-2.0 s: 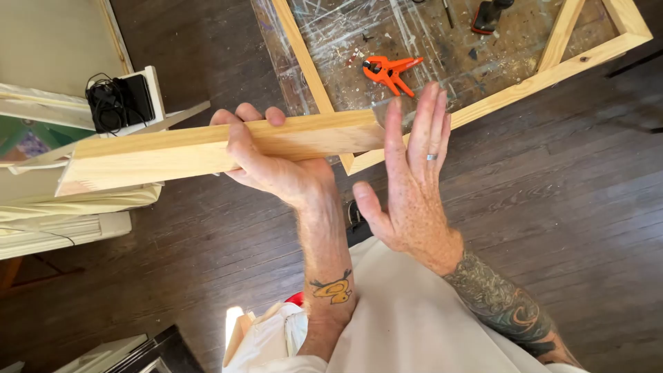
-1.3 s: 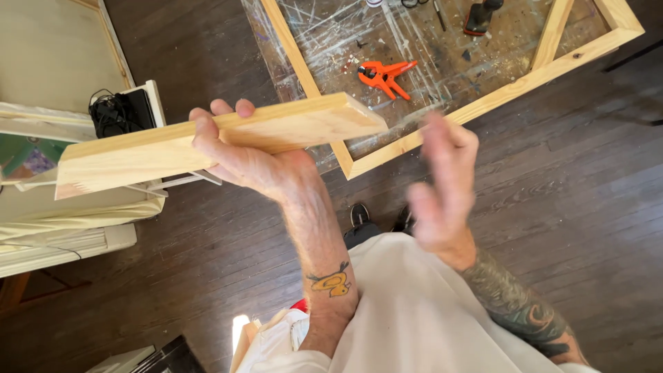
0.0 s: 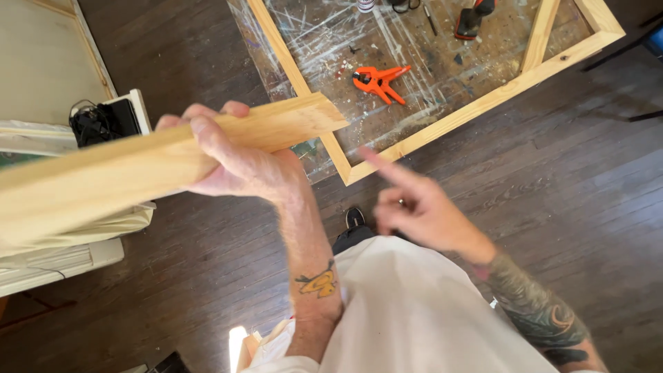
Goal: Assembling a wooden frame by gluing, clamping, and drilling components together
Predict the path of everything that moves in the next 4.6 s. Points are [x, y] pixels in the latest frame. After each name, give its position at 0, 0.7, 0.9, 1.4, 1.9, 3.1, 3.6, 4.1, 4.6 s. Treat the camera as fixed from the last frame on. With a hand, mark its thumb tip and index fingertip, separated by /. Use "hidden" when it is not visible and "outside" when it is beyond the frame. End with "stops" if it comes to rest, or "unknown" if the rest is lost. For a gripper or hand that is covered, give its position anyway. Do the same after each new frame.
short mitered wooden brace: [166, 163] [199, 145] [223, 141] [288, 97] [294, 90] [327, 120] [358, 108] [359, 118] [360, 119]
left hand: [203, 118]/[167, 136] [229, 150]/[187, 136] [246, 150]/[214, 127] [305, 120]/[285, 89] [307, 119]/[294, 80] [333, 133]/[335, 108] [335, 113]/[324, 88] unknown
right hand: [380, 212]/[362, 152] [455, 179]/[434, 167] [438, 161]/[423, 151] [436, 206]/[420, 210] [488, 201]/[472, 200] [374, 93]/[374, 64] [399, 122]/[394, 92] [391, 132]/[389, 98] [390, 135]/[391, 100]

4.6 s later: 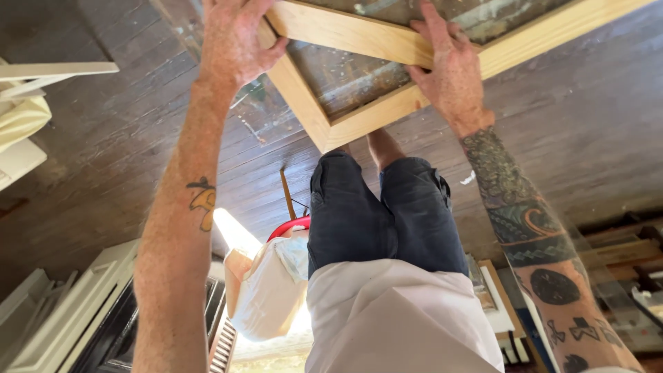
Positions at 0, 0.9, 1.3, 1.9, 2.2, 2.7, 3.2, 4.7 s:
short mitered wooden brace: [350, 33] [365, 40] [362, 38] [356, 40] [351, 40] [360, 38] [353, 39] [352, 37]
large rectangular wooden frame: [544, 33] [542, 37] [543, 36] [538, 35] [535, 36] [562, 27] [551, 27] outside
left hand: [288, 41]/[277, 3] [286, 40]/outside [283, 41]/[270, 6] [284, 38]/outside [282, 39]/outside [292, 47]/outside [269, 33]/outside [418, 112]/[411, 48]
right hand: [407, 70]/[424, 1] [456, 62]/[466, 19] [454, 65]/[464, 22] [452, 65]/[455, 34] [450, 66]/[450, 39] [463, 63]/[461, 36] [453, 60]/[454, 43] unknown

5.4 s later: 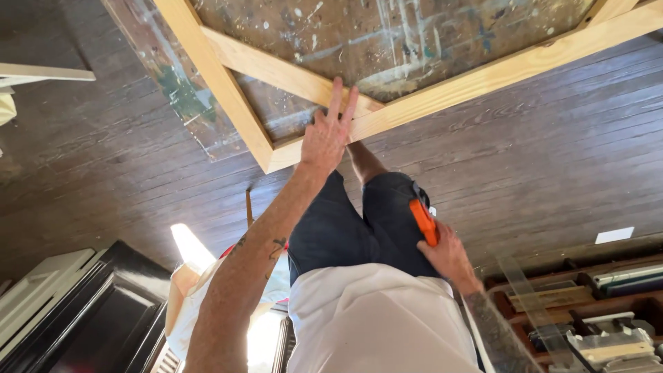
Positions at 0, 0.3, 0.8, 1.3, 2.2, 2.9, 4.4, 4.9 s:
short mitered wooden brace: [290, 76] [288, 74] [286, 75] [286, 75] [286, 76] [278, 71] [297, 92] [282, 79]
orange spring clamp: [423, 220] [392, 167] [379, 159] [380, 159] [371, 139] [375, 154] stops
large rectangular wooden frame: [471, 85] [465, 83] [457, 88] [457, 90] [462, 91] [458, 93] [433, 69] [404, 76]
left hand: [341, 145]/[355, 90] [335, 120]/[357, 85] [331, 113]/[359, 86] [332, 118]/[362, 89] [333, 119]/[360, 92] [339, 129]/[355, 105] [208, 48]/[223, 49] [196, 38]/[196, 40]
right hand: [416, 243]/[430, 220] [393, 190]/[400, 175] [377, 176]/[385, 166] [375, 174]/[384, 168] [369, 160]/[376, 152] [304, 82]/[316, 60] unknown

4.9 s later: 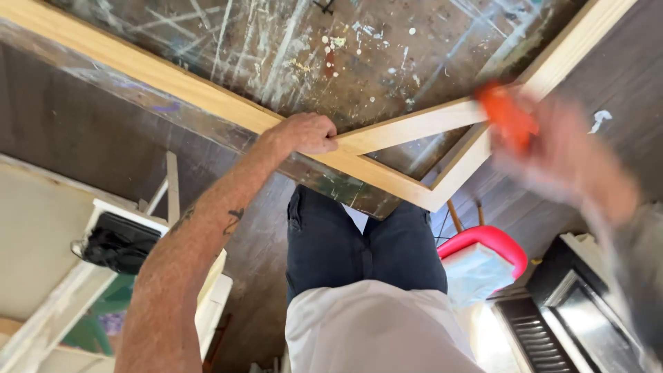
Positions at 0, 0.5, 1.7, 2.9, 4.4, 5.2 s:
short mitered wooden brace: [409, 126] [425, 126] [411, 130] [406, 134] [368, 128] [368, 128]
orange spring clamp: [508, 116] [357, 309] [337, 243] [346, 183] [287, 184] [287, 184]
large rectangular wooden frame: [570, 52] [478, 156] [467, 168] [466, 177] [431, 154] outside
left hand: [334, 148]/[331, 148] [337, 142]/[325, 143] [318, 163]/[327, 141] [323, 174]/[329, 140] [264, 164]/[271, 134] [259, 145]/[267, 128]
right hand: [481, 156]/[484, 116] [345, 313]/[365, 288] [324, 253]/[341, 243] [327, 185]/[326, 200] [363, 237]/[368, 231] [502, 214]/[499, 200]

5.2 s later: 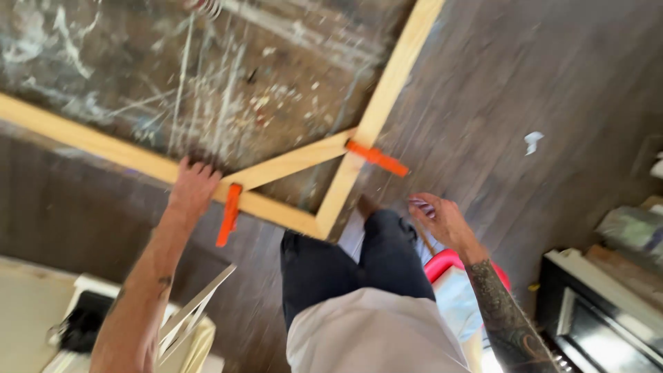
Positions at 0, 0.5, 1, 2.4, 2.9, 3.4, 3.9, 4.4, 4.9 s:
orange spring clamp: [229, 213] [229, 213] [229, 213] [229, 213] [229, 213] [238, 201] stops
orange and black cordless drill: hidden outside outside [367, 91] [276, 42] [290, 67] [243, 19] [215, 32] [211, 40]
left hand: [212, 190]/[217, 174] [266, 242]/[267, 235] [292, 253]/[290, 251] [268, 72]/[291, 90] [235, 219]/[234, 222] [224, 212]/[232, 216] [203, 183]/[193, 183] [220, 180]/[215, 173] [261, 194]/[257, 193]
right hand: [411, 209]/[409, 199] [441, 197]/[448, 206] [404, 46]/[420, 87] [369, 105]/[355, 83] [252, 96]/[262, 97] [267, 102]/[277, 102] [207, 47]/[208, 51] [198, 74]/[179, 58] [253, 183]/[244, 166]

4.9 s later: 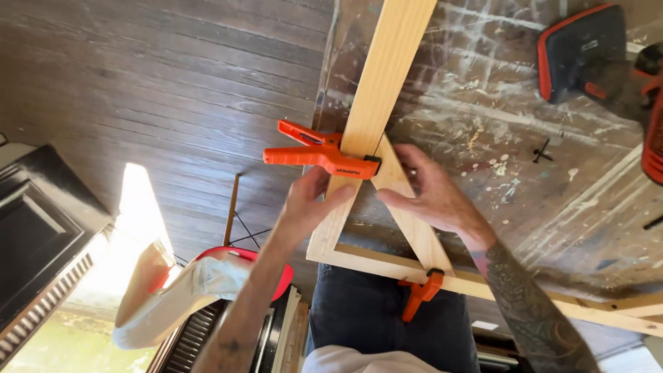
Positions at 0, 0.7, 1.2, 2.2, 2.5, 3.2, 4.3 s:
orange and black cordless drill: [620, 83] [620, 83] [620, 83] [620, 83] outside [533, 100] [520, 97]
large rectangular wooden frame: [554, 305] [485, 293] [483, 288] [517, 298] [519, 298] [504, 302] [505, 303]
left hand: [354, 192]/[343, 165] [360, 179]/[358, 175] [366, 178]/[368, 171] [374, 180]/[367, 172] [376, 181]/[367, 173] [309, 189]/[343, 186] [323, 190]/[340, 186]
right hand: [378, 199]/[389, 147] [351, 184]/[379, 143] [369, 150]/[379, 138] [536, 148]/[601, 136] [613, 73]/[599, 78] [509, 123]/[472, 135] [493, 129]/[497, 145]

